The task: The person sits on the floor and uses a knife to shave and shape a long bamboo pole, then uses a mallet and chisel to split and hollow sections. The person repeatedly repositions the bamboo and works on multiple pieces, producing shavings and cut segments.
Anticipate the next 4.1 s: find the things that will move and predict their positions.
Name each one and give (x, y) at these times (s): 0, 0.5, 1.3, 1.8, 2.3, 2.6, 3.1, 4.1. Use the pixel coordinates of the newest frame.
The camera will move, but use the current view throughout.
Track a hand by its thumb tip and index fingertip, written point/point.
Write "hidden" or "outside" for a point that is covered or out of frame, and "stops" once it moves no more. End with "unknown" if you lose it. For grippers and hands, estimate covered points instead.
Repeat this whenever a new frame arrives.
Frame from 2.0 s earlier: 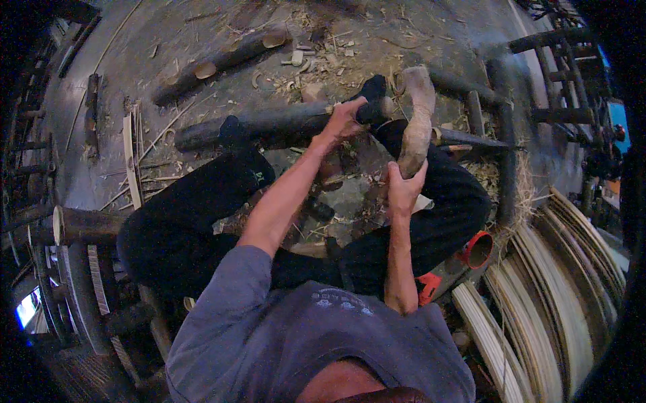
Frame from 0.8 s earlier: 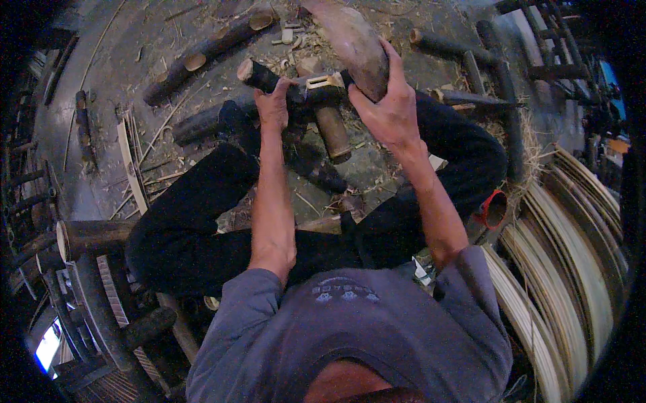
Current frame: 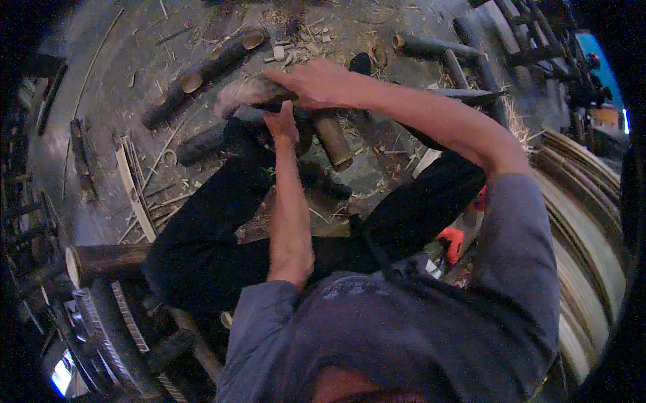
wooden club mallet: (252, 93) (224, 98) (467, 53) (459, 82) (486, 82) (468, 65) (469, 101) (270, 41)
chisel with black-wrapped wooden handle: hidden hidden (397, 84) (371, 87) (364, 79) (363, 82) (367, 87) (265, 104)
left hand: (289, 99)/(276, 89) (285, 101)/(273, 93) (409, 94)/(392, 72) (378, 100)/(365, 81) (376, 92)/(358, 73) (373, 94)/(356, 78) (372, 97)/(360, 83) (285, 104)/(273, 99)
right hand: (293, 100)/(266, 73) (268, 101)/(233, 77) (443, 94)/(468, 81) (443, 122)/(469, 110) (433, 108)/(462, 103) (442, 95)/(461, 91) (424, 109)/(445, 111) (290, 79)/(307, 13)

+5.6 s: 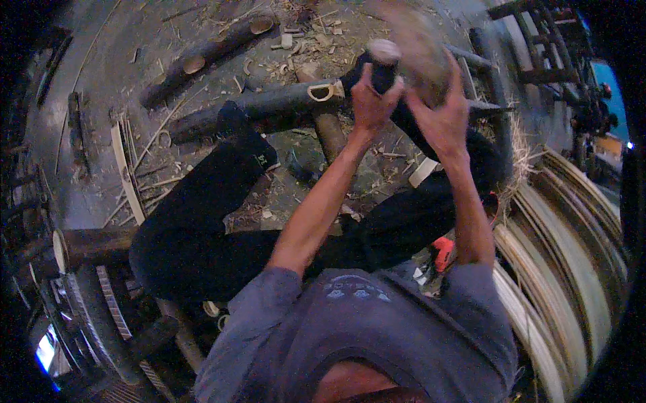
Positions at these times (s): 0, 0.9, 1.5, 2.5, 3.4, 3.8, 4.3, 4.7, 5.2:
wooden club mallet: (419, 48) (406, 94) (265, 17) (466, 110) (472, 97) (464, 88) (429, 92) (347, 48) (352, 51)
chisel with black-wrapped wooden handle: (382, 77) (372, 92) (274, 95) (378, 106) (372, 90) (367, 86) (348, 59) (263, 89) (267, 92)
left hand: (397, 88)/(381, 70) (376, 102)/(367, 84) (298, 96)/(293, 93) (369, 113)/(372, 96) (369, 108)/(365, 84) (368, 98)/(359, 82) (367, 64)/(355, 58) (284, 85)/(271, 79) (284, 90)/(274, 88)
right hand: (408, 88)/(441, 48) (391, 131)/(415, 117) (291, 62)/outside (435, 147)/(469, 137) (435, 120)/(449, 117) (432, 114)/(442, 114) (405, 126)/(429, 120) (350, 96)/(376, 61) (346, 91)/(380, 50)

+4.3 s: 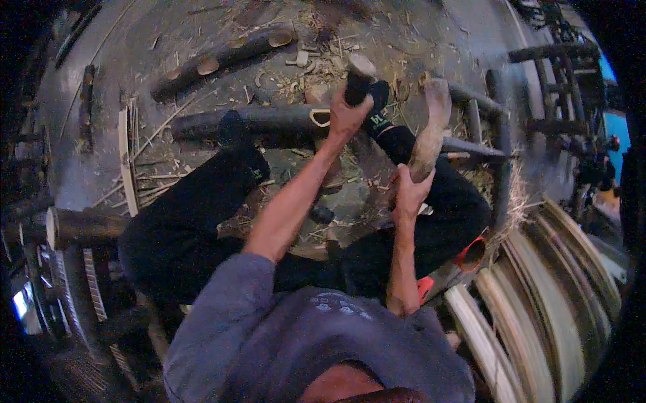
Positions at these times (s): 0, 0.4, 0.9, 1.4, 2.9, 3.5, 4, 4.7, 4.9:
wooden club mallet: (431, 133) (356, 86) (357, 94) (257, 96) (185, 44) (274, 87) (460, 139) (401, 132) (371, 118)
chisel with black-wrapped wooden handle: (355, 89) (269, 110) (272, 111) (279, 111) (272, 113) (295, 114) (378, 123) (357, 94) (280, 59)
left hand: (373, 97)/(363, 89) (288, 107)/(276, 98) (288, 110)/(279, 106) (302, 109)/(290, 95) (301, 109)/(285, 97) (312, 107)/(303, 95) (376, 135)/(374, 114) (362, 110)/(354, 86) (307, 63)/(294, 56)
right hand: (400, 164)/(426, 160) (348, 131)/(380, 99) (344, 127)/(383, 90) (297, 121)/(299, 72) (239, 92)/(244, 21) (318, 121)/(314, 80) (430, 169)/(456, 166) (375, 158)/(405, 151) (351, 159)/(384, 139)

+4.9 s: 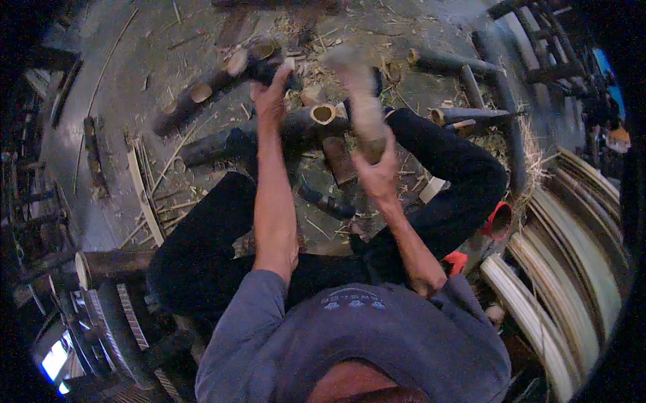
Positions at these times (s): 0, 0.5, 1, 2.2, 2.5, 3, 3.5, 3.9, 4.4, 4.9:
wooden club mallet: (363, 106) (249, 146) (397, 58) (407, 86) stops
chisel with black-wrapped wooden handle: (262, 71) (281, 116) (260, 77) (255, 90) stops
black-handled carving knife: (328, 205) (328, 205) (328, 205) (328, 205) (328, 205) (350, 201) (517, 240) (485, 209) (544, 238) (467, 131)
left hand: (290, 69)/(276, 65) (298, 110)/(289, 108) (271, 86)/(253, 74) (294, 134)/(293, 109) (295, 140)/(291, 109) (292, 135)/(288, 104) (274, 129)/(266, 100) (284, 129)/(278, 103) (286, 134)/(280, 105) (293, 126)/(286, 110)
right hand: (355, 150)/(383, 124) (286, 189)/(283, 139) (406, 85)/(421, 65) (330, 170)/(340, 145) (316, 185)/(313, 159) (321, 201)/(324, 188) (504, 233)/(512, 226) (497, 220)/(500, 216) (541, 239)/(541, 233) (447, 108)/(448, 96)

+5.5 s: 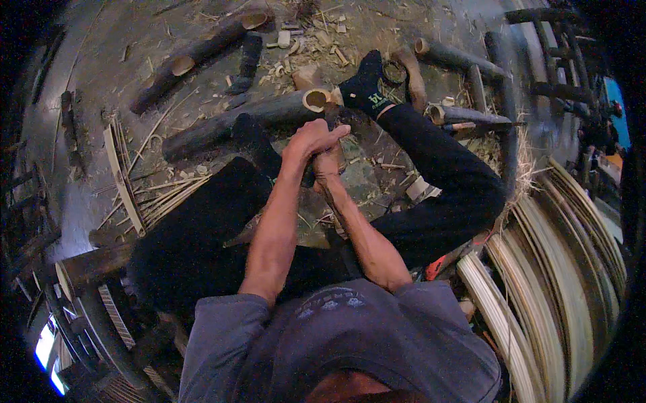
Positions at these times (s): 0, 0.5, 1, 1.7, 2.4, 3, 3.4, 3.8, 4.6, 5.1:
black-handled carving knife: (311, 169) (348, 94) (318, 124) (325, 134) (308, 127) (336, 121) (342, 138) (344, 105) (444, 203) (496, 246)
left hand: (347, 126)/(323, 137) (331, 87)/(346, 97) (321, 118)/(331, 128) (323, 112)/(326, 129) (319, 109)/(307, 121) (345, 102)/(344, 117) (346, 101)/(341, 116) (334, 91)/(340, 106) (297, 117)/(289, 87) (284, 117)/(283, 82)
right hand: (315, 135)/(316, 132) (344, 114)/(336, 99) (329, 151)/(324, 122) (323, 143)/(322, 116) (293, 126)/(303, 108) (339, 130)/(337, 110) (336, 131)/(336, 114) (340, 119)/(332, 100) (444, 159)/(426, 152) (484, 244)/(492, 240)

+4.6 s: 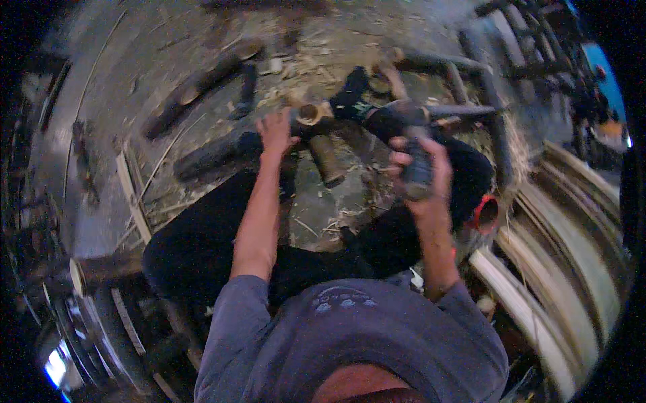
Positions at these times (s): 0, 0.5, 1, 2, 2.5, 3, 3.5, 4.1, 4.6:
black-handled carving knife: (416, 159) (496, 219) (480, 212) (292, 54) (278, 90) (341, 90) (270, 124) (266, 122) (282, 105)
left hand: (289, 135)/(277, 109) (277, 137)/(272, 105) (278, 148)/(269, 112) (244, 79)/(259, 73) (253, 69)/(262, 67) (361, 66)/(366, 66) (241, 95)/(240, 92) (246, 89)/(239, 87) (252, 72)/(253, 73)
right hand: (420, 137)/(403, 135) (490, 225)/(497, 219) (477, 213)/(481, 207) (292, 35)/(288, 53) (262, 75)/(269, 70) (353, 70)/(345, 67) (252, 101)/(251, 102) (250, 104)/(251, 101) (260, 82)/(255, 81)

